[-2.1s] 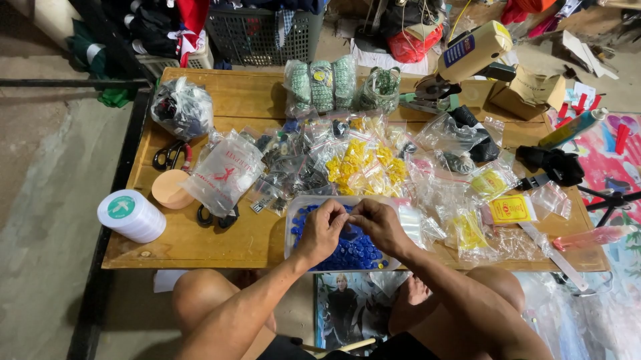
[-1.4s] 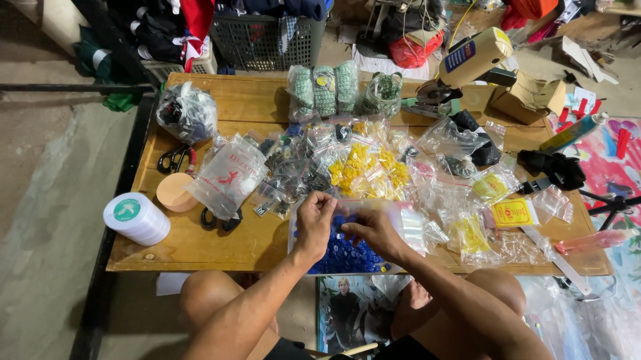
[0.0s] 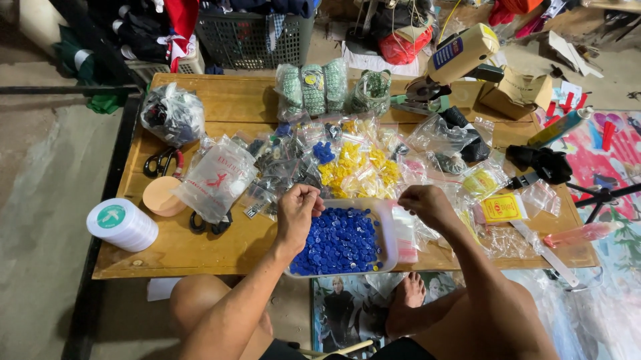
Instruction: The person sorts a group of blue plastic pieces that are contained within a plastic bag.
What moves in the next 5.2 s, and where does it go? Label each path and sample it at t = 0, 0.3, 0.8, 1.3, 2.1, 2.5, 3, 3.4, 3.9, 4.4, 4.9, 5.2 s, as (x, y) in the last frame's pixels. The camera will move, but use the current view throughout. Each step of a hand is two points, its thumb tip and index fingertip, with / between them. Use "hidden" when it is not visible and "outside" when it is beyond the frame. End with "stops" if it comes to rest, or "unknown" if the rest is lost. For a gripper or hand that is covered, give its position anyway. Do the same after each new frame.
small clear zip bag for blue buttons: hidden hidden hidden (399, 215) (348, 224) (344, 237) (341, 246) (341, 239) (336, 246) (344, 226) stops
left hand: (312, 193)/(319, 194) (316, 196)/(322, 198) (324, 201)/(330, 204) (325, 201)/(332, 204) (347, 208)/(352, 209) (354, 216)/(345, 219) (355, 228)/(337, 229) (346, 223)/(345, 221) (352, 232)/(341, 227) (363, 238)/(354, 218) (344, 233)/(346, 229) (352, 238)/(343, 225)
right hand: (401, 204)/(401, 202) (401, 213)/(402, 211) (396, 224)/(400, 201) (395, 231)/(398, 222) (353, 217)/(355, 220) (344, 225)/(344, 217) (347, 229)/(347, 219) (351, 226)/(352, 220) (348, 239)/(348, 234) (349, 227)/(352, 227) (345, 228)/(345, 228) (349, 222)/(347, 224)

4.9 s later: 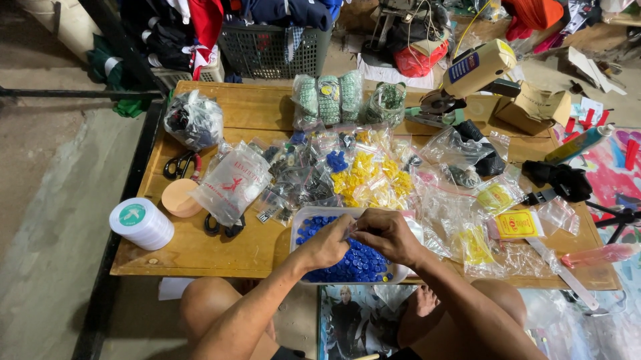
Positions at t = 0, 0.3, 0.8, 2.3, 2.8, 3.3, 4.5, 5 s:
small clear zip bag for blue buttons: (351, 234) (350, 231) (349, 229) (331, 212) (334, 214) (336, 218) (343, 228) (338, 218)
left hand: (349, 240)/(352, 236) (358, 245)/(349, 232) (365, 241)/(354, 221) (341, 218)/(336, 205) (342, 224)/(339, 208) (345, 227)/(344, 212) (357, 243)/(354, 224) (345, 230)/(343, 212)
right hand: (350, 234)/(350, 234) (354, 228)/(352, 230) (357, 228)/(351, 225) (356, 271)/(350, 233) (354, 246)/(349, 242) (359, 260)/(353, 244) (355, 227)/(348, 218) (340, 268)/(333, 244)

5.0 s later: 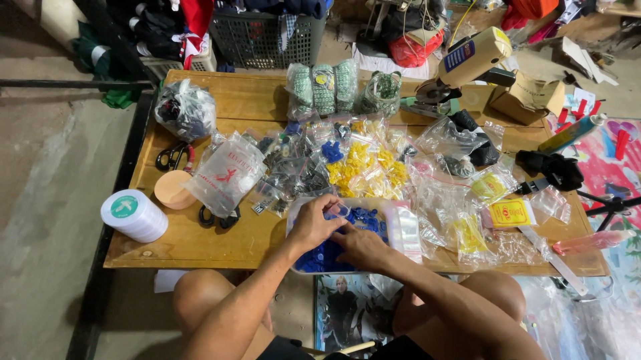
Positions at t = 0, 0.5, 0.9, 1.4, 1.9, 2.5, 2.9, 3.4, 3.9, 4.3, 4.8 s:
small clear zip bag for blue buttons: (337, 211) (338, 216) (342, 224) (332, 211) (334, 215) (343, 222) (336, 215) (340, 231) (343, 231) stops
left hand: (344, 223)/(341, 205) (347, 228)/(344, 211) (350, 237)/(350, 222) (340, 223)/(339, 207) (341, 225)/(342, 209) (351, 234)/(350, 219) (346, 226)/(337, 217) (353, 223)/(348, 217) (348, 211)/(353, 214) (351, 216)/(352, 217) (346, 216)/(347, 218)
right hand: (339, 261)/(331, 237) (358, 223)/(353, 216) (349, 227)/(342, 218) (356, 229)/(352, 227) (355, 242)/(350, 240) (353, 219)/(348, 213) (355, 219)/(352, 217) (353, 218)/(353, 220) (353, 219)/(356, 208) (348, 221)/(350, 206) (348, 222)/(346, 208)

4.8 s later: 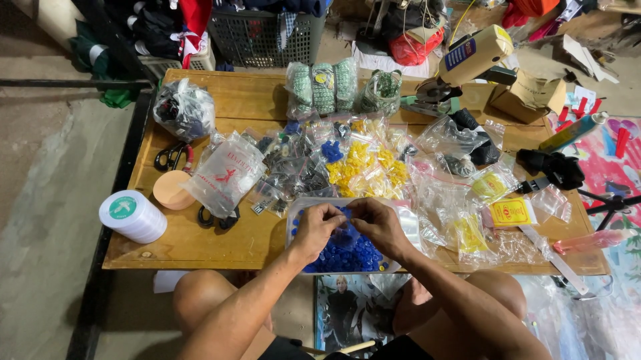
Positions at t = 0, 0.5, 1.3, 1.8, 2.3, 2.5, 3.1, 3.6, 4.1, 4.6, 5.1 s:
small clear zip bag for blue buttons: (346, 232) (344, 217) (345, 220) (346, 157) (395, 186) stops
small clear zip bag: hidden hidden hidden hidden hidden hidden (415, 204) (349, 213) (347, 222) (344, 220) (342, 219)
left hand: (346, 217)/(347, 218) (344, 209)/(344, 214) (316, 197)/(314, 194) (319, 199)/(322, 195) (339, 210)/(343, 205) (345, 210)/(348, 213) (350, 209)/(351, 216) (345, 206)/(348, 216) (348, 211)/(351, 209) (355, 218)/(343, 218) (356, 226)/(352, 215)
right hand: (347, 223)/(346, 209) (348, 216)/(352, 202) (349, 215)/(352, 221) (363, 176)/(362, 168) (370, 189)/(367, 187) (397, 208)/(399, 206) (418, 196)/(414, 195) (355, 212)/(361, 211) (348, 212)/(348, 212) (348, 219)/(347, 214) (354, 218)/(356, 220)

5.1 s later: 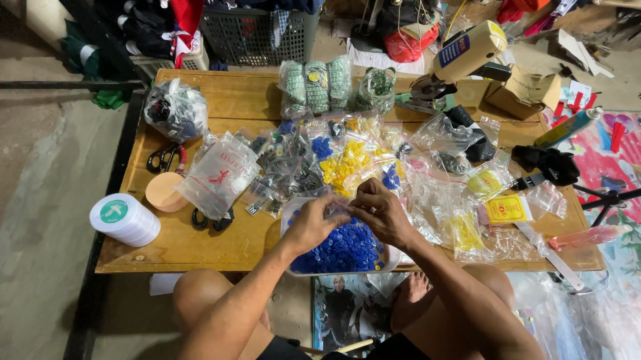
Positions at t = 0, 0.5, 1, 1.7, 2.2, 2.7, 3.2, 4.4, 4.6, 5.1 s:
small clear zip bag: (339, 211) (344, 214) (342, 215) (335, 239) (321, 238) (329, 216) (313, 206) (331, 224) (325, 216) (317, 209)
left hand: (352, 217)/(348, 207) (346, 215)/(344, 228) (342, 223)/(336, 235) (350, 227)/(355, 217) (349, 229)/(340, 213) (347, 223)/(338, 212) (330, 217)/(318, 199) (350, 234)/(342, 209) (342, 225)/(331, 206) (333, 219)/(322, 199)
right hand: (350, 210)/(352, 212) (355, 200)/(356, 204) (358, 195)/(357, 199) (346, 224)/(339, 227) (339, 223)/(332, 224) (337, 211)/(331, 196) (333, 253)/(330, 242) (343, 225)/(334, 219) (350, 215)/(344, 210) (323, 254)/(316, 251)

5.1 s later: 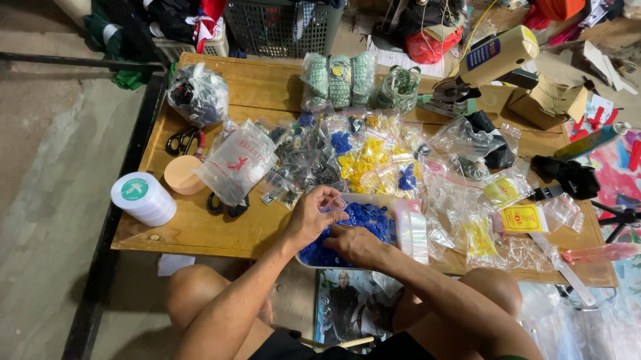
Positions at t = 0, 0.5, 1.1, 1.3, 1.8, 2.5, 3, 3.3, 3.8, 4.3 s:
small clear zip bag: (334, 206) (342, 212) (348, 219) (349, 217) (337, 203) (349, 218) (353, 225) stops
left hand: (350, 217)/(339, 196) (360, 226)/(352, 204) (366, 234)/(360, 210) (365, 234)/(358, 209) (347, 203)/(341, 187) (361, 221)/(358, 206) (365, 231)/(367, 215) (363, 228)/(367, 214) (364, 229)/(368, 216) (362, 219)/(368, 217)
right hand: (334, 251)/(327, 248) (363, 218)/(359, 205) (355, 220)/(349, 209) (362, 215)/(355, 207) (351, 246)/(346, 237) (367, 214)/(367, 204) (366, 214)/(364, 207) (366, 212)/(364, 208) (364, 216)/(363, 210) (364, 215)/(358, 211)

